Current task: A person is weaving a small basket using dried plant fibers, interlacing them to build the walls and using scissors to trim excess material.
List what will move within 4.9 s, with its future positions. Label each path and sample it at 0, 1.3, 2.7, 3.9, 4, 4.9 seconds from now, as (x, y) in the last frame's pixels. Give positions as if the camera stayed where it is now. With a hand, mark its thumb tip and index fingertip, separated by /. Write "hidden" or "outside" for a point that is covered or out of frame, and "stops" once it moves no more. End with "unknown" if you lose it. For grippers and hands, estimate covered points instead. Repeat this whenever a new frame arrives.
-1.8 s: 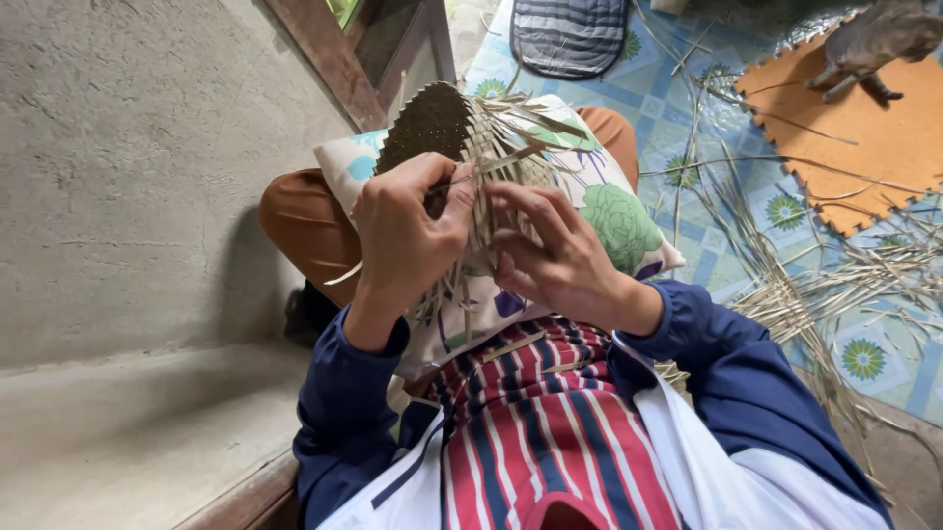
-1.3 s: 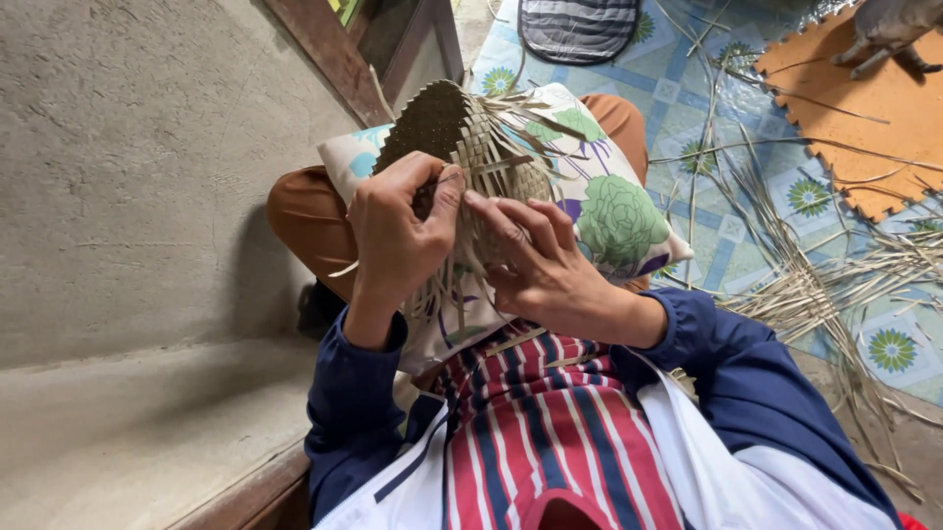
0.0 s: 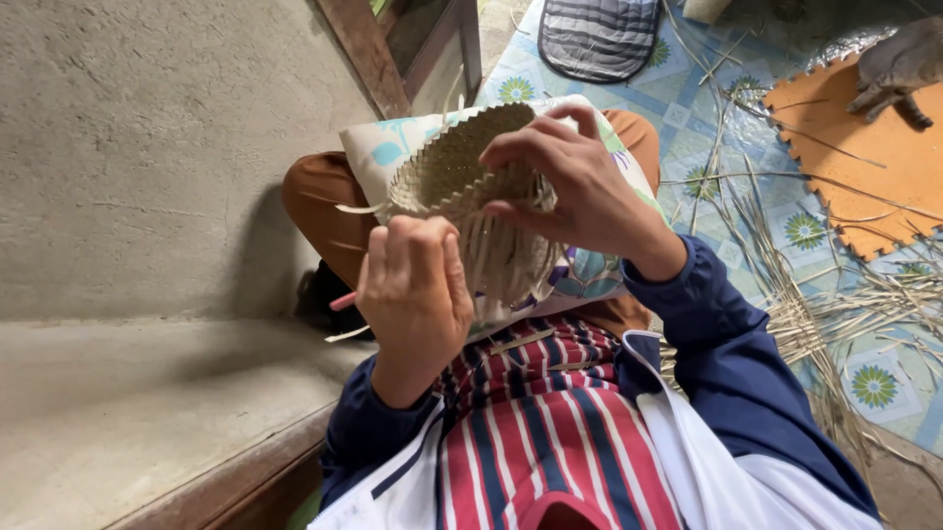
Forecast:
small woven basket: (474, 199) (490, 173) (468, 145) (458, 155) (457, 156) (467, 163)
red-handled metal weaving needle: (348, 300) (400, 280) hidden hidden hidden (451, 153)
left hand: (448, 239)/(446, 237) (461, 242)/(478, 207) (484, 163)/(488, 159) (447, 247)/(469, 205) (446, 249)/(470, 207) (480, 170)/(457, 162)
right hand: (481, 219)/(489, 166) (493, 172)/(503, 149) (493, 170)/(498, 156) (505, 164)/(503, 164) (500, 163)/(501, 161) (483, 159)/(478, 157)

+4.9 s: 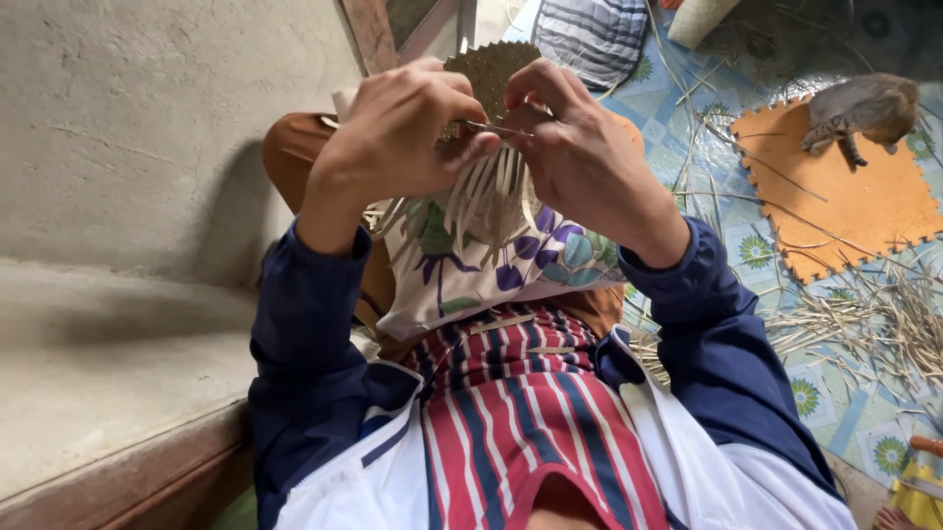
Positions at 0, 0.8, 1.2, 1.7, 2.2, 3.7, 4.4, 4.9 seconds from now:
small woven basket: (486, 135) (484, 123) (489, 114) (486, 115) (489, 125) (484, 117) stops
red-handled metal weaving needle: (469, 124) (459, 124) (468, 132) (463, 136) (461, 143) (468, 144) (456, 140) (451, 139)
left hand: (496, 145)/(472, 134) (492, 123)/(458, 158) (501, 127)/(489, 159) (496, 130)/(485, 161) (488, 147)/(475, 157) (502, 141)/(492, 164) (488, 130)/(476, 155) (482, 137)/(466, 159)
right hand: (507, 131)/(499, 130) (503, 172)/(514, 146) (511, 157)/(499, 155) (507, 158)/(513, 160) (524, 167)/(527, 144) (514, 157)/(517, 165) (507, 194)/(510, 199) (492, 209)/(498, 204)

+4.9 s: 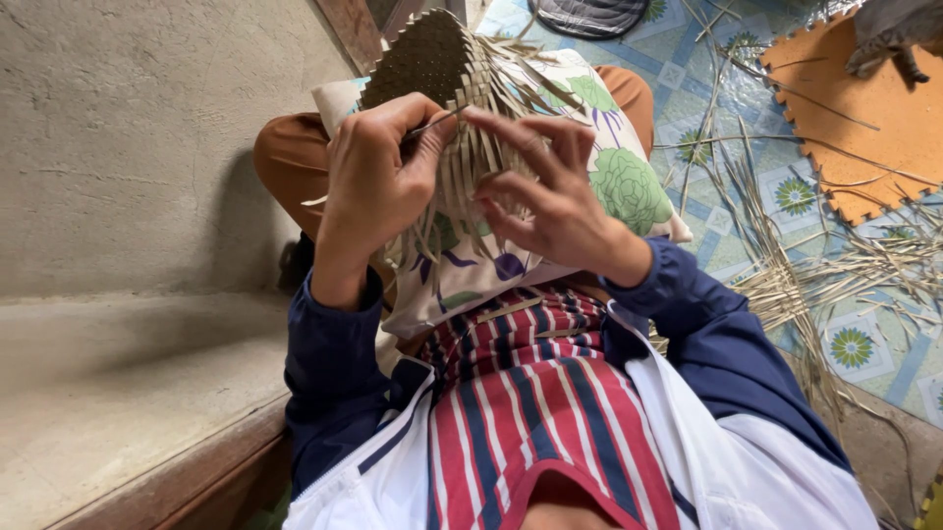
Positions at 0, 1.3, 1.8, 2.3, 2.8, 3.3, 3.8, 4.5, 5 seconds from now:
small woven basket: (454, 103) (494, 116) (498, 133) (470, 132) (463, 125) (463, 133) stops
red-handled metal weaving needle: (420, 130) hidden (455, 194) (428, 175) (408, 175) (414, 202) hidden hidden (349, 249)
left hand: (452, 123)/(439, 148) (420, 108)/(404, 69) (496, 153)/(499, 138) (465, 153)/(438, 145) (427, 105)/(422, 107) (448, 101)/(453, 118) (417, 171)/(405, 182) (422, 198)/(429, 171) (424, 195)/(437, 174)
right hand: (478, 196)/(483, 190) (531, 109)/(508, 79) (499, 116)/(480, 108) (468, 114)/(456, 109) (468, 131)/(459, 115) (455, 172)/(462, 140) (470, 106)/(467, 109) (479, 102)/(490, 110) (490, 107)/(502, 109)

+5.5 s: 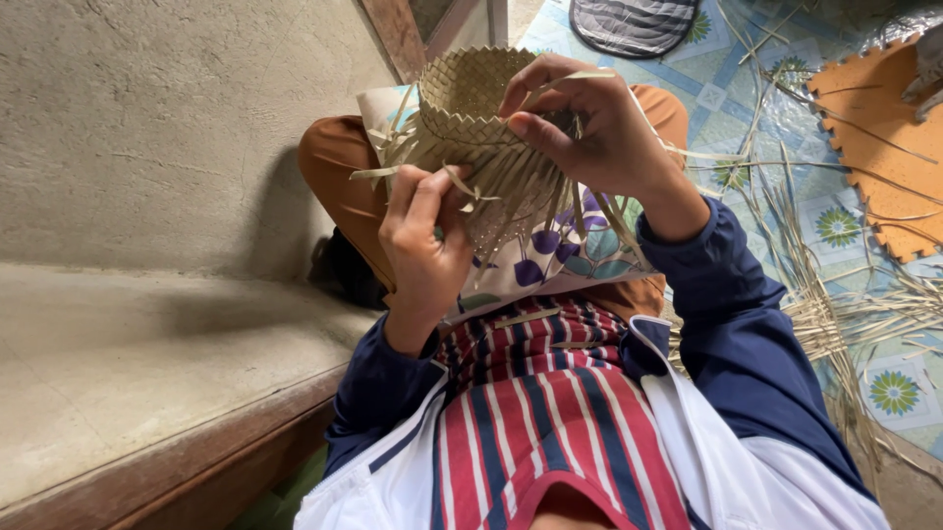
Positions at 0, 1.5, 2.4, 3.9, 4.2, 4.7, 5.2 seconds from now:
small woven basket: (489, 138) (469, 147) (474, 140) (477, 143) (474, 141) (490, 142) (502, 134)
left hand: (450, 187)/(460, 170) (466, 213)/(443, 219) (467, 204)/(450, 197) (469, 216)/(474, 201) (469, 208)/(469, 206) (513, 122)/(456, 132) (508, 114)/(477, 147)
right hand: (508, 118)/(509, 131) (511, 134)/(505, 131) (520, 167)/(477, 178) (524, 153)/(528, 150) (522, 147)/(526, 141) (517, 129)/(536, 126) (519, 119)/(542, 127)

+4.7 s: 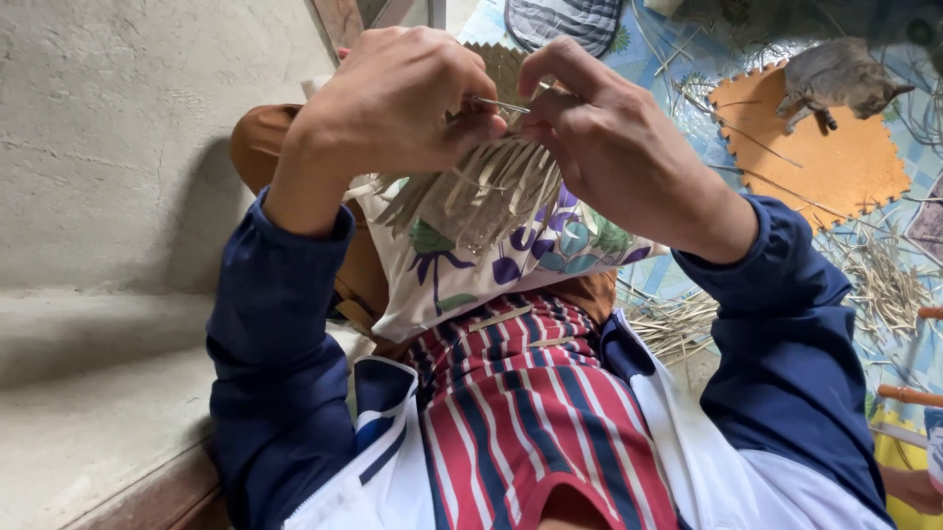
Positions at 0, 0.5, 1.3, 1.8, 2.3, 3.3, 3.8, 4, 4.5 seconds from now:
small woven basket: (483, 140) (496, 132) (491, 128) (497, 128) (501, 128) (487, 127) (474, 123) (474, 120) (464, 118)
red-handled metal weaving needle: (474, 100) (476, 105) (472, 103) (478, 108) (474, 110) (413, 219) (382, 274) (382, 278) hidden
left hand: (503, 120)/(444, 129) (499, 112)/(467, 145) (488, 112)/(479, 126) (498, 114)/(484, 125) (491, 113)/(481, 121) (483, 100)/(476, 108) (471, 184)/(488, 153) (452, 201)/(476, 159) (452, 212)/(466, 165)
right hand: (517, 127)/(533, 125) (517, 118)/(541, 126) (506, 106)/(506, 114) (516, 100)/(521, 108) (518, 111)/(522, 104) (506, 139)/(496, 125) (520, 112)/(515, 114) (524, 116)/(518, 120) (510, 127)/(514, 139)

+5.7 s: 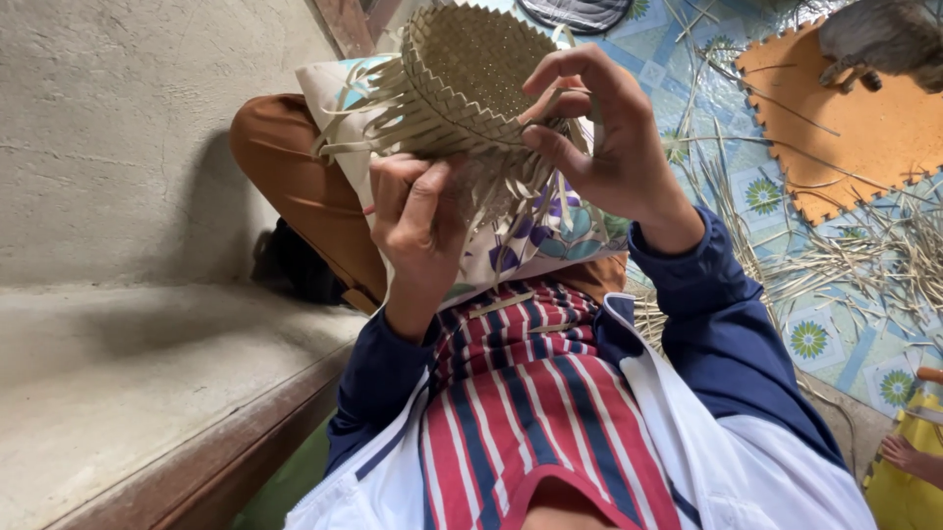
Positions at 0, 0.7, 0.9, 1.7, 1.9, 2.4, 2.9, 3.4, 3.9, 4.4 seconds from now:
small woven basket: (474, 106) (475, 109) (477, 107) (466, 115) (466, 113) (463, 112) (464, 112) (460, 113) (452, 115) (463, 111)
left hand: (425, 178)/(453, 162) (444, 178)/(449, 162) (442, 175)/(457, 158) (454, 177)/(453, 161) (452, 176)/(456, 160) (449, 183)/(467, 161) (443, 203)/(473, 159) (437, 191)/(457, 163) (427, 183)/(455, 176) (431, 193)/(459, 165)
right hand: (520, 124)/(535, 90) (738, 75)/(702, 48) (584, 144)/(531, 161) (533, 169)/(545, 159) (536, 163)/(544, 163) (532, 162)/(537, 156) (528, 157)/(533, 164) (514, 145)/(517, 143) (510, 137)/(504, 146) (521, 140)/(516, 138)

